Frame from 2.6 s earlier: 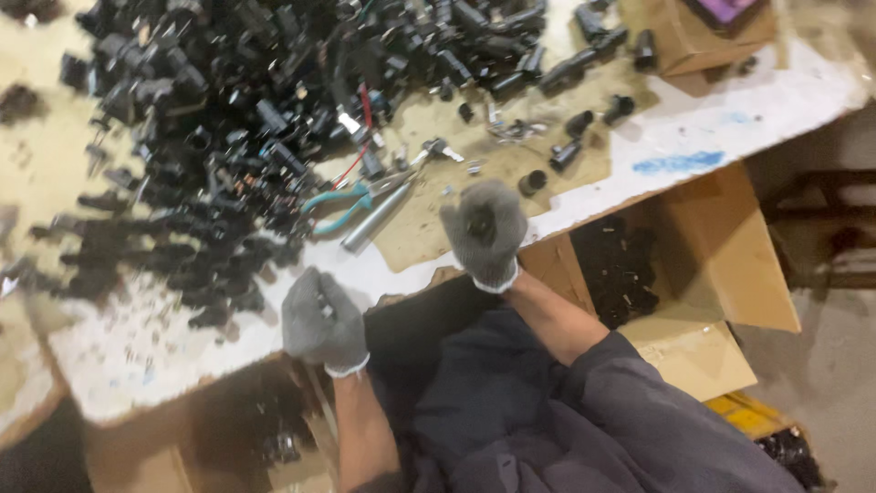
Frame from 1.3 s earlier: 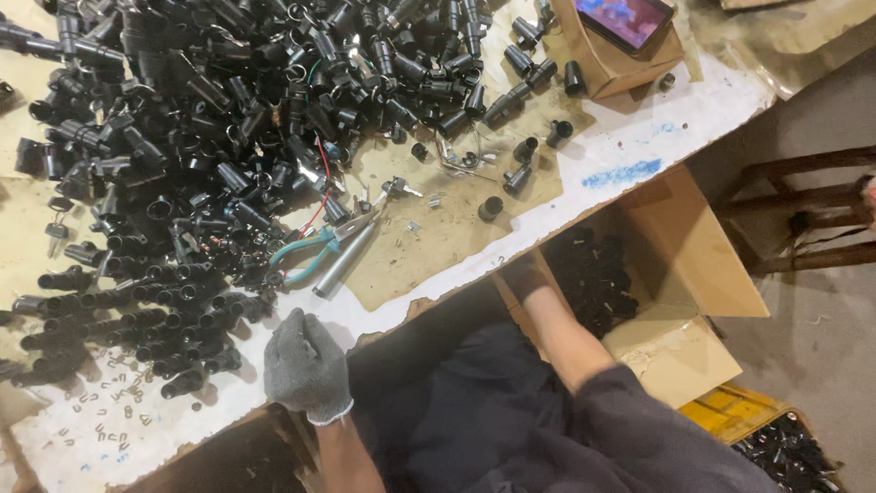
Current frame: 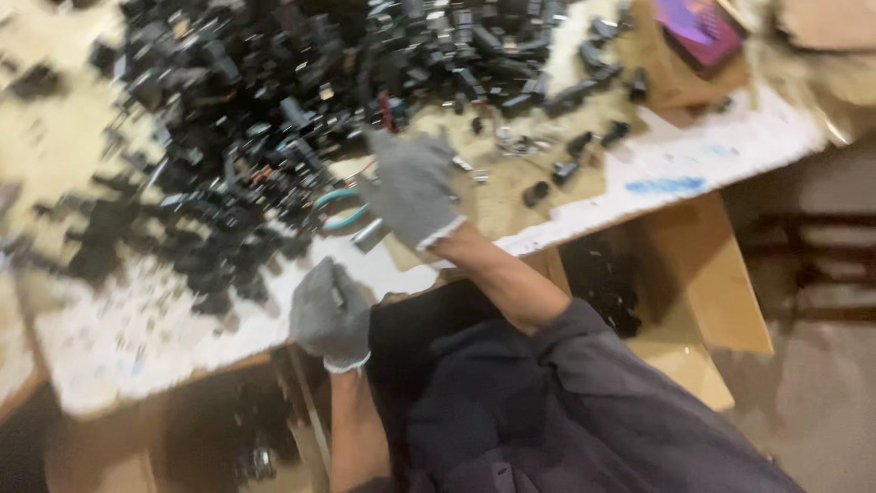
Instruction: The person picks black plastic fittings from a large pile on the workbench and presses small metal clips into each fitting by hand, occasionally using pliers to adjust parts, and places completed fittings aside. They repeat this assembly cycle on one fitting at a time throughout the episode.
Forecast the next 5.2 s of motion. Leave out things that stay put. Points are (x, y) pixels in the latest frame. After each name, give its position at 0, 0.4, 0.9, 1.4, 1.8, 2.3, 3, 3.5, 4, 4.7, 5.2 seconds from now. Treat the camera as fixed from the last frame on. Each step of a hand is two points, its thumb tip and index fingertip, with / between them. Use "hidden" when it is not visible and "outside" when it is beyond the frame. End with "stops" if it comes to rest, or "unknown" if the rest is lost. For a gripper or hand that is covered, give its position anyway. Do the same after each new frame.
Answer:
black plastic fitting: hidden hidden (458, 168) (441, 241) (452, 245) (462, 240) (429, 245) (415, 242) (393, 250) (403, 248) (410, 247)
red wire: (385, 120) (378, 133) (383, 185) (419, 181) stops
left hand: (334, 265)/(329, 259) (332, 267)/(327, 262) (331, 274)/(325, 269) (328, 276)/(321, 272) (328, 275)/(323, 271) (334, 270)/(325, 263) (312, 247)/(304, 223) (309, 220)/(290, 220) (344, 231)/(340, 212) (391, 259)/(390, 242) (366, 253)/(362, 239)
right hand: (363, 179)/(374, 146) (381, 143)/(381, 124) (416, 169)/(437, 171) (409, 230)/(429, 234) (418, 225)/(440, 232) (427, 219)/(449, 228) (400, 232)/(423, 230) (392, 234)/(405, 229) (376, 242)/(386, 228) (372, 256)/(370, 210) (388, 256)/(396, 212)

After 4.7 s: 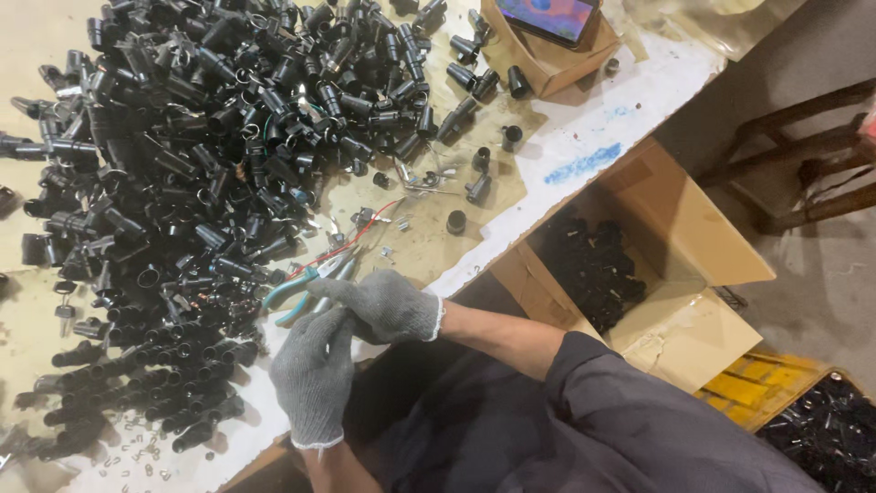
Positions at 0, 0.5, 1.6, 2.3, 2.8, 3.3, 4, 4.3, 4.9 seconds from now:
left hand: (347, 321)/(340, 306) (323, 324)/(314, 313) (336, 317)/(327, 311) (352, 348)/(325, 330) (497, 467)/(477, 373) (473, 457)/(464, 382) (467, 391)/(452, 347) (462, 406)/(440, 348) (360, 322)/(346, 316)
right hand: (336, 321)/(313, 283) (346, 318)/(335, 278) (553, 261)/(559, 255) (496, 304)/(490, 294) (496, 465)/(411, 421) (527, 485)/(460, 490) (421, 407)/(407, 398) (425, 425)/(405, 396) (285, 253)/(276, 245)

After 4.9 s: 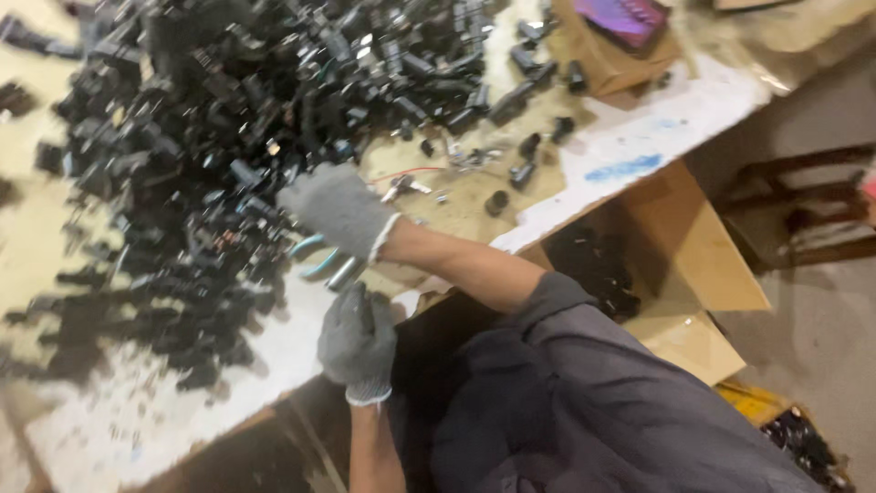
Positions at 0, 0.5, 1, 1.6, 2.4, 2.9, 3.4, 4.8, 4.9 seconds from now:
black plastic fitting: hidden (369, 212) (410, 260) (393, 272) (383, 286) (380, 281) (386, 276) stops
left hand: (374, 292)/(361, 284) (374, 291)/(362, 284) (373, 294)/(358, 289) (397, 287)/(376, 261) (394, 303)/(382, 279) (393, 293)/(375, 266) (400, 294)/(380, 256) (404, 291)/(374, 246) (403, 291)/(373, 245)
right hand: (305, 211)/(298, 201) (338, 233)/(354, 213) (378, 253)/(399, 259) (372, 278)/(370, 269) (386, 323)/(378, 319) (383, 312)/(355, 293) (399, 281)/(373, 279) (398, 266)/(372, 273) (396, 266)/(372, 272)

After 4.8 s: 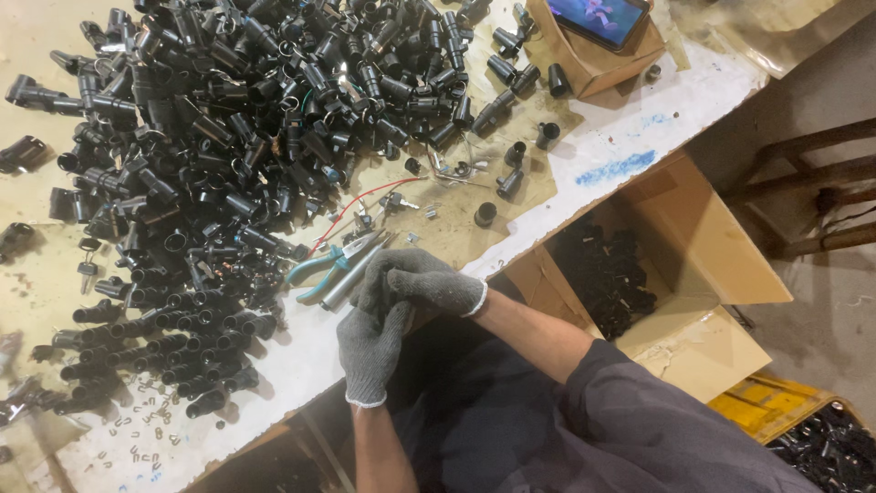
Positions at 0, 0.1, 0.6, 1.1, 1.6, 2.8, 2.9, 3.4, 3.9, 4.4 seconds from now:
left hand: (406, 304)/(375, 263) (406, 304)/(374, 261) (407, 306)/(383, 272) (407, 300)/(398, 303) (431, 313)/(421, 318) (368, 362)/(388, 344) (375, 364)/(371, 346) (427, 365)/(435, 367) (437, 361)/(438, 363) (444, 359)/(438, 330)
right hand: (393, 282)/(371, 290) (392, 282)/(371, 289) (391, 284)/(373, 290) (405, 260)/(373, 263) (445, 199)/(447, 233) (417, 366)/(419, 359) (418, 366)/(424, 357) (427, 357)/(432, 347) (438, 294)/(432, 302) (427, 312)/(421, 317)

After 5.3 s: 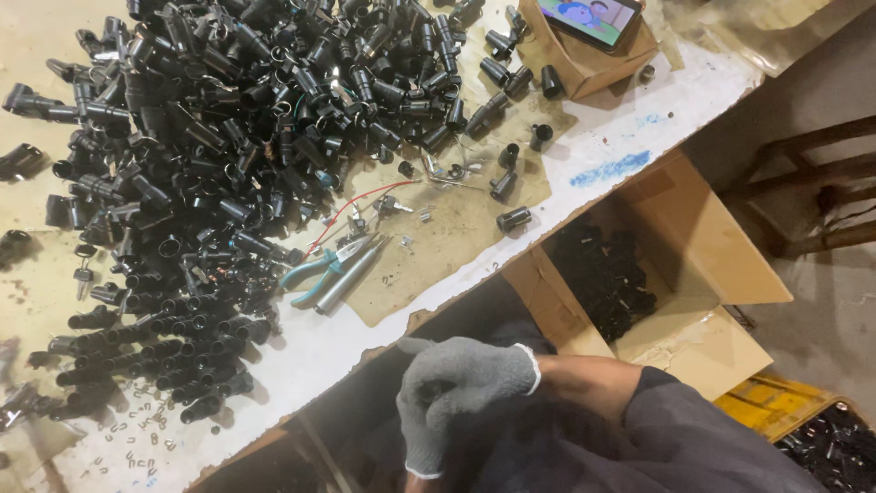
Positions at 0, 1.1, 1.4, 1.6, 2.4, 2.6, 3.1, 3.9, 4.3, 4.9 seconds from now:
black plastic fitting: (430, 392) (429, 249) (413, 262) (411, 266) (411, 281) (410, 282) (421, 272) (432, 269) stops
pointed silver metal tool: (346, 279) (353, 268) (353, 274) (345, 316) (408, 328) (400, 325) (393, 311) (401, 300) stops
left hand: (453, 384)/(440, 358) (356, 285)/(340, 275) (351, 297)/(336, 289) (350, 331)/(330, 322) (448, 329)/(433, 321) (425, 333)/(422, 331) (385, 343)/(406, 359) (420, 323)/(425, 312) (427, 330)/(414, 298) (424, 333)/(415, 295)
right hand: (435, 419)/(418, 399) (398, 243)/(412, 249) (385, 260)/(402, 260) (381, 270)/(402, 262) (383, 280)/(405, 278) (381, 283)/(406, 280) (388, 266)/(414, 267) (394, 270)/(423, 265) stops

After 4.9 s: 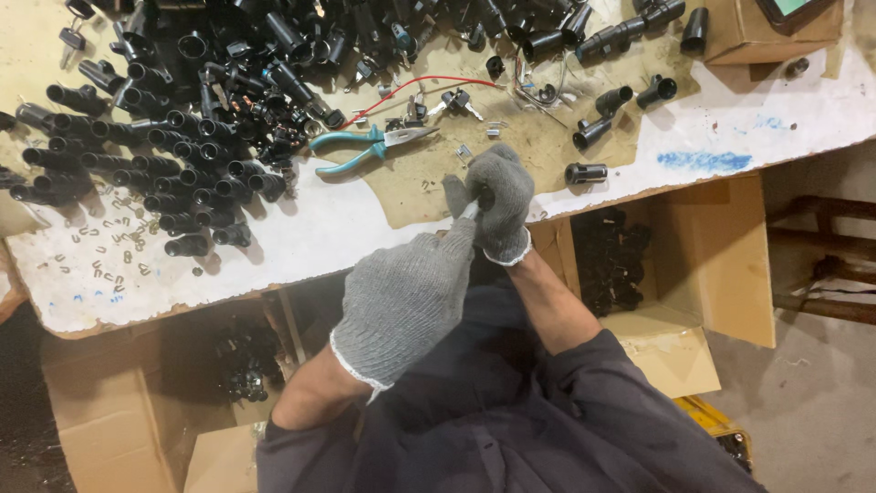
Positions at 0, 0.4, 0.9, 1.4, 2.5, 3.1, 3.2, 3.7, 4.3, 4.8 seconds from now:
black plastic fitting: (483, 197) (482, 204) (465, 221) (453, 225) (494, 181) (491, 198) (491, 198) (489, 206) (459, 212) (463, 201)
pointed silver metal tool: (463, 222) (475, 226) (459, 228) (442, 226) (466, 230) (471, 226) (471, 227) (474, 223) (442, 219) (466, 222)
left hand: (460, 259)/(466, 215) (468, 267)/(472, 220) (453, 245)/(453, 226) (440, 232)/(438, 216) (465, 266)/(459, 234) (466, 262)/(469, 226) (467, 263)/(469, 225) (469, 248)/(473, 219) (436, 225)/(437, 210) (471, 239)/(470, 216)
right hand: (447, 179)/(476, 190) (452, 179)/(474, 194) (444, 187)/(463, 211) (434, 206)/(448, 213) (454, 164)/(489, 156) (452, 176)/(484, 166) (453, 177)/(484, 167) (454, 178)/(476, 186) (425, 206)/(450, 203) (444, 186)/(456, 188)

